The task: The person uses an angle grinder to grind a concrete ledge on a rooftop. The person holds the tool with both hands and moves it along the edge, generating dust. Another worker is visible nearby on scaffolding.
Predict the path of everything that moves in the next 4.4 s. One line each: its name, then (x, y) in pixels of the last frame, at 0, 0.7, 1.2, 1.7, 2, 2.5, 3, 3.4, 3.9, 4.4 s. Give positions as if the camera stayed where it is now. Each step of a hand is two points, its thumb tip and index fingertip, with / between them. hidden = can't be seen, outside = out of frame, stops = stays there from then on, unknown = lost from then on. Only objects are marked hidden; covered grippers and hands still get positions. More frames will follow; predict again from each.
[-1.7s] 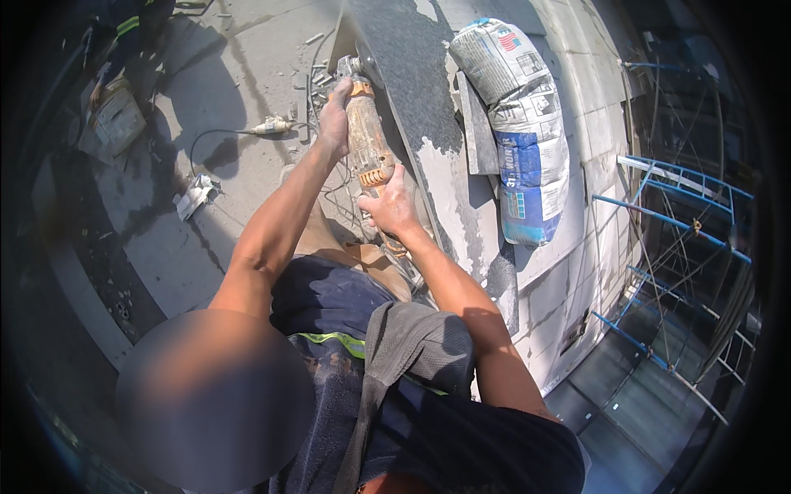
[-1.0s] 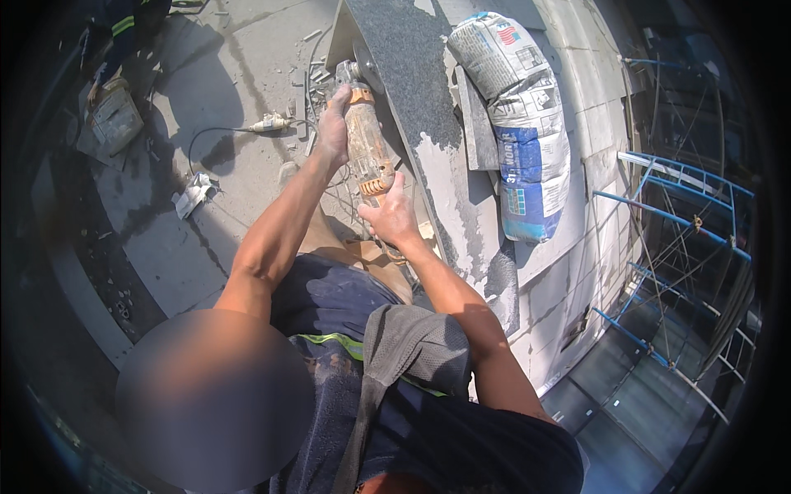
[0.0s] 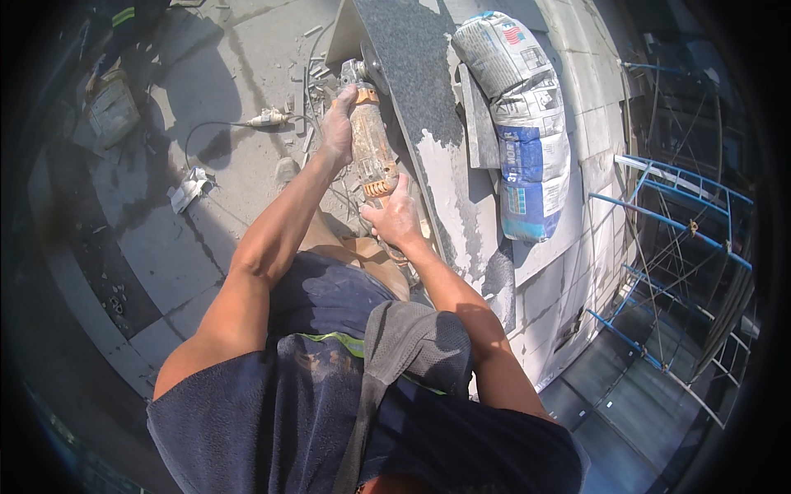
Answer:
orange and grey angle grinder: (371, 143) (368, 121) (375, 152) (374, 144) (371, 121) (376, 157) (376, 154) (368, 120) (377, 162) (378, 168)
left hand: (351, 88)/(368, 98) (345, 65)/(367, 78) (355, 96)/(372, 107) (353, 90)/(371, 101) (346, 67)/(368, 80) (356, 101)/(375, 114) (357, 98)/(375, 111) (345, 67)/(370, 81) (358, 105)/(376, 118) (360, 112)/(379, 124)
right hand: (366, 207)/(392, 181) (363, 183)/(390, 158) (371, 215)/(399, 188) (369, 209)/(395, 184) (364, 186)/(390, 163) (370, 220)/(399, 193) (372, 217)/(398, 192) (362, 184)/(389, 164) (370, 224)/(400, 199) (372, 232)/(399, 205)

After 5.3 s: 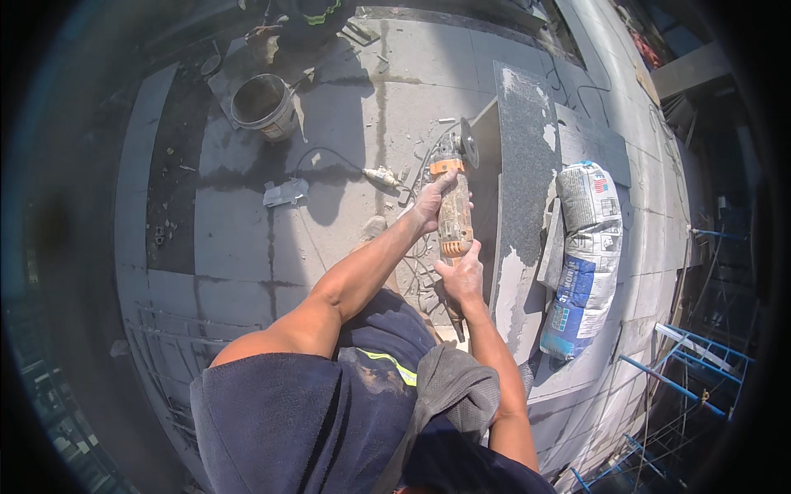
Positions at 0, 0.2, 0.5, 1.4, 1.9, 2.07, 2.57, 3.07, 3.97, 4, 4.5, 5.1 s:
orange and grey angle grinder: (454, 210) (439, 238) (421, 240) (418, 208) (405, 201) (395, 198) (382, 188) (357, 160) (352, 156) (360, 152) (352, 173) (344, 152)
left hand: (450, 167)/(463, 179) (431, 197)/(444, 204) (405, 198)/(431, 211) (420, 168)/(428, 177) (380, 158)/(401, 169) (369, 157)/(393, 166) (354, 149)/(382, 159) (328, 127)/(358, 132) (329, 119)/(360, 123) (331, 120)/(362, 124) (321, 143)/(352, 139) (310, 126)/(341, 122)
right hand: (439, 262)/(468, 243) (433, 291)/(459, 265) (456, 284)/(428, 295) (400, 281)/(407, 278) (450, 300)/(463, 294) (450, 294)/(462, 288) (428, 248)/(441, 244) (434, 238)/(447, 240) (515, 276)/(522, 256) (566, 267)/(579, 243) unknown

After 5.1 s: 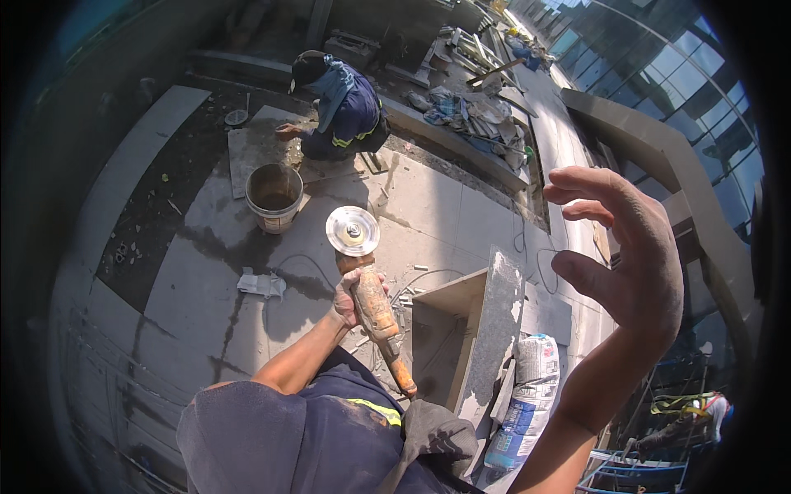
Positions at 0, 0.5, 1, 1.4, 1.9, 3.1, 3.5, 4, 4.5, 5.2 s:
orange and grey angle grinder: (372, 301) (361, 297) (359, 281) (390, 286) (407, 312) (407, 413) (410, 406) (431, 394) (443, 365) (443, 368)
left hand: (352, 270)/(375, 275) (340, 267)/(364, 275) (342, 250)/(361, 254) (380, 253)/(397, 260) (406, 278)/(412, 277) (415, 392)/(418, 379) (420, 383)/(428, 370) (435, 351)/(446, 365) (456, 330)/(445, 334) (455, 333)/(446, 339)
right hand: (542, 257)/(550, 175) (603, 276)/(615, 224) (432, 270)/(441, 208) (387, 332)/(411, 301) (394, 371)/(422, 344) (395, 454)/(415, 439) (387, 448)/(412, 430) (402, 429)/(429, 418) (417, 402)/(439, 394) (420, 403)/(436, 398)

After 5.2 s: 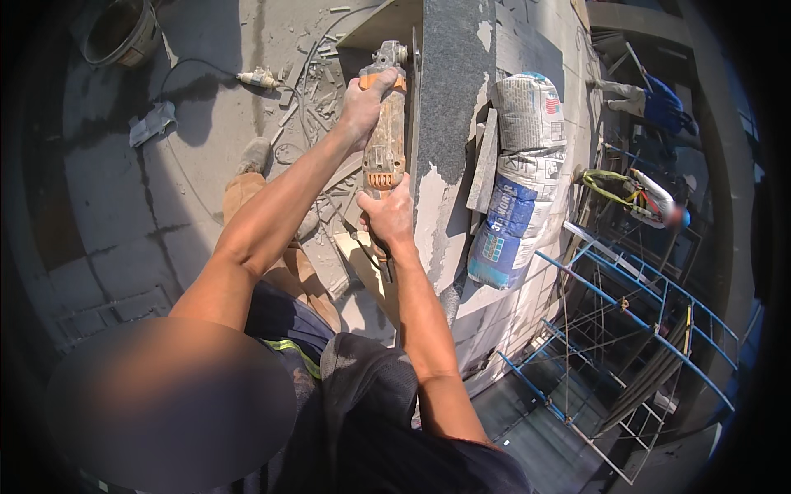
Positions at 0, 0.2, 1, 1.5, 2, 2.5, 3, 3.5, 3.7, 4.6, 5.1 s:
orange and grey angle grinder: (386, 130) (386, 130) (385, 129) (384, 126) (385, 130) (387, 116) (385, 138) (385, 122) (386, 125) (384, 127) (381, 152)
left hand: (394, 70)/(383, 82) (395, 72)/(385, 82) (392, 70)/(392, 82) (394, 70)/(395, 81) (394, 74)/(397, 86) (399, 63)/(401, 77) (399, 83)/(392, 95) (399, 70)/(398, 84) (399, 71)/(402, 87) (396, 73)/(398, 87) (394, 97)/(396, 108)
right hand: (360, 193)/(386, 178) (361, 193)/(387, 179) (357, 193)/(383, 180) (353, 194)/(379, 181) (355, 196)/(381, 185) (357, 182)/(383, 171) (353, 205)/(379, 193) (355, 191)/(381, 179) (355, 193)/(380, 180) (352, 194)/(380, 181) (351, 220)/(378, 203)

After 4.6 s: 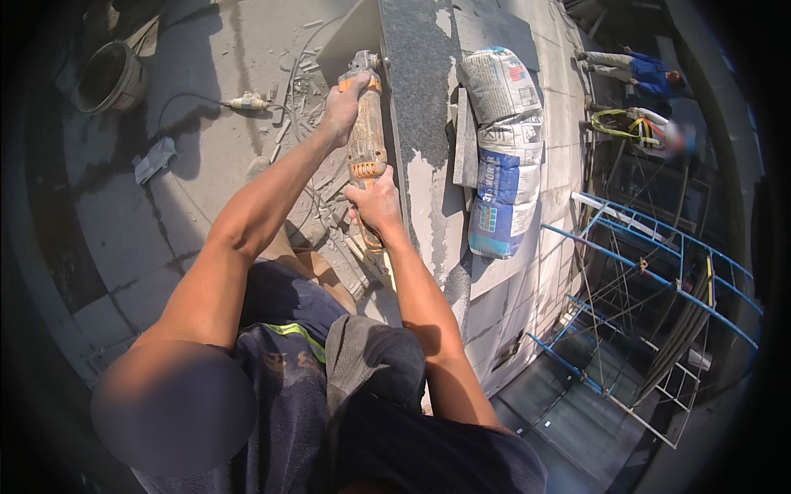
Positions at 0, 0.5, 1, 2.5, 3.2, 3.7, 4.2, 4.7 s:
orange and grey angle grinder: (365, 125) (366, 148) (366, 144) (366, 138) (370, 168) (367, 158) (366, 144) (371, 181)
left hand: (366, 74)/(371, 86) (368, 96)/(373, 106) (368, 94)/(368, 102) (366, 87)/(370, 97) (371, 118)/(367, 124) (367, 107)/(366, 114) (366, 92)/(373, 101) (370, 128)/(366, 133)
right hand: (347, 189)/(371, 174) (349, 213)/(373, 195) (349, 209)/(372, 193) (349, 202)/(373, 187) (354, 230)/(381, 210) (352, 221)/(375, 203) (351, 207)/(374, 191) (354, 243)/(377, 225)

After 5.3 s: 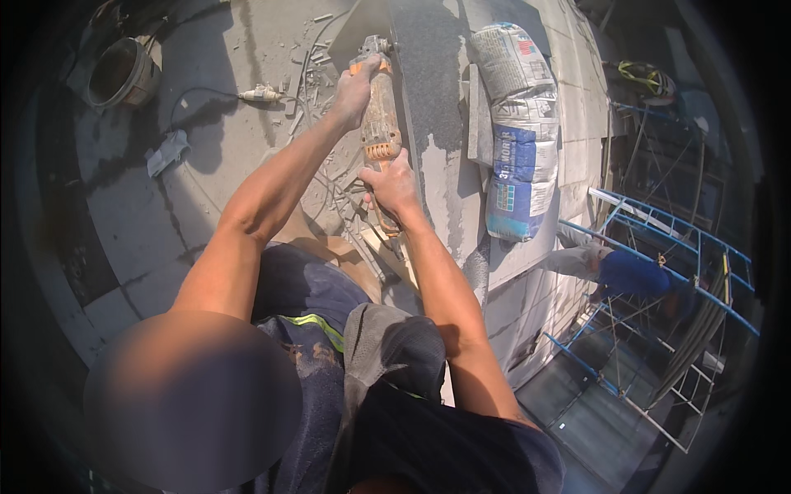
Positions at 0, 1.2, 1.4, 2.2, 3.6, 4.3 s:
orange and grey angle grinder: (379, 109) (379, 153) (377, 133) (380, 159) (379, 156) (377, 117)
left hand: (376, 58)/(384, 70) (378, 99)/(375, 105) (376, 77)/(378, 88) (378, 104)/(377, 113) (375, 102)/(379, 110) (373, 66)/(381, 77)
right hand: (361, 173)/(385, 162) (365, 216)/(388, 199) (361, 195)/(385, 182) (364, 221)/(386, 207) (365, 219)/(385, 203) (362, 182)/(382, 168)

